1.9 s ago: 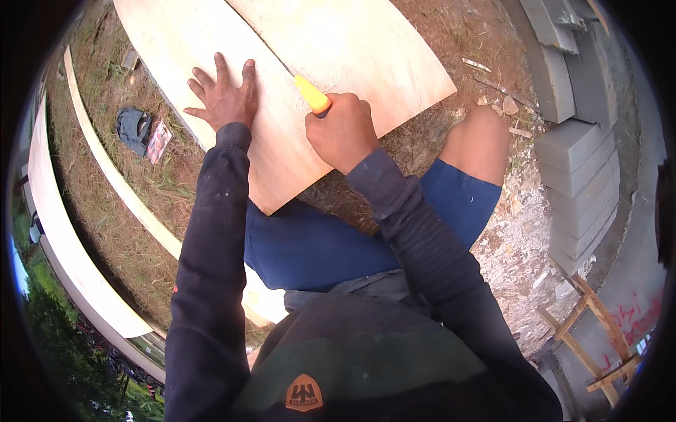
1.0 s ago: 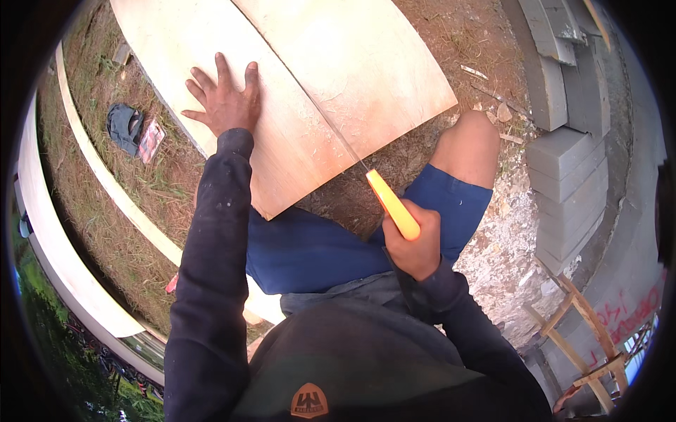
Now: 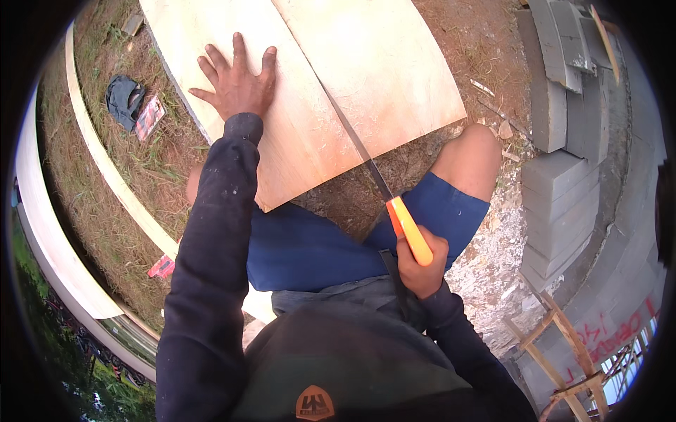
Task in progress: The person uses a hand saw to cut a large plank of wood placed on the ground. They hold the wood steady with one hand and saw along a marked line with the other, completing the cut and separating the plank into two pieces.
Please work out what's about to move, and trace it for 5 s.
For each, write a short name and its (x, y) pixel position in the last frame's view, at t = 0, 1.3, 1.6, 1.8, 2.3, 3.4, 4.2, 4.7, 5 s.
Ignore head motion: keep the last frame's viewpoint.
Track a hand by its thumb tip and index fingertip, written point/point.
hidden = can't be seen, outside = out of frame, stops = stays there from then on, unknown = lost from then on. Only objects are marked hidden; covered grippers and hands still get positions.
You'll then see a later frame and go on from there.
hand saw with orange handle: (384, 192) (381, 192) (379, 168) (377, 183) (374, 179) (355, 152) (361, 170) (377, 191) (415, 257)
right hand: (402, 237)/(400, 231) (397, 238)/(396, 231) (394, 212)/(395, 211) (392, 228)/(392, 221) (383, 223)/(385, 217) (368, 195)/(372, 195) (368, 212)/(372, 209) (386, 228)/(390, 227) (433, 310)/(432, 300)

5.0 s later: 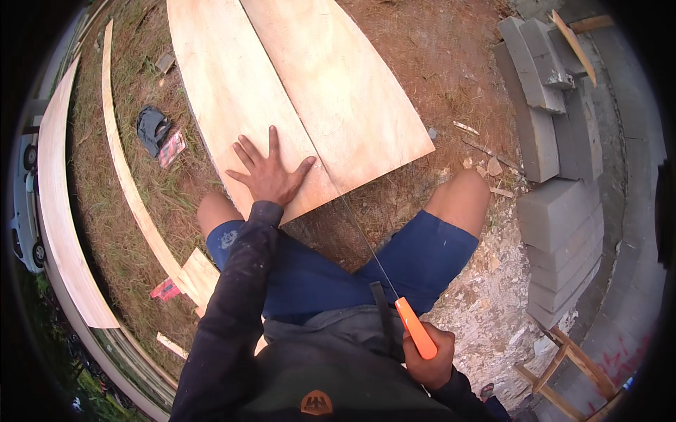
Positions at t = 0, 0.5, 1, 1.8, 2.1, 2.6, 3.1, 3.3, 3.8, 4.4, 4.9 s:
hand saw with orange handle: (388, 279) (381, 279) (372, 259) (344, 183) (375, 265) (374, 263) (370, 254) (348, 194) (355, 222) (382, 167) (383, 154)
right hand: (407, 333)/(406, 322) (400, 341)/(398, 331) (393, 316)/(391, 307) (353, 211)/(360, 218) (397, 314)/(395, 304) (395, 317)/(394, 306) (385, 299)/(386, 291) (357, 233)/(364, 238) (369, 254)/(369, 251) (385, 218)/(389, 215) (385, 194)/(390, 186)

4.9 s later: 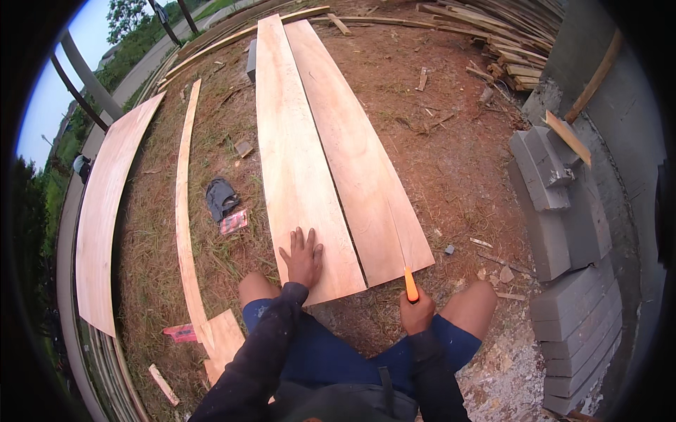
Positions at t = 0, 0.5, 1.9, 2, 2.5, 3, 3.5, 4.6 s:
hand saw with orange handle: (406, 262) (403, 235) (392, 235) (392, 235) (392, 235) (393, 230) (387, 215) (314, 228)
long plywood plank: (357, 153) (357, 153) (357, 153) (357, 153) (357, 153) (357, 153) (357, 153) (347, 141)
left hand: (320, 248)/(310, 231) (293, 264)/(280, 268) (283, 276)/(279, 273) (291, 275)/(285, 273) (290, 273)/(264, 259) (330, 281)/(299, 253) (334, 279)/(302, 253) (330, 286)/(295, 257)
right hand: (404, 292)/(409, 287) (396, 272)/(405, 254) (455, 286)/(469, 273) (460, 287)/(474, 275) (466, 306)/(482, 298) (390, 277)/(391, 268) (374, 246)/(384, 244) (394, 264)/(396, 268)

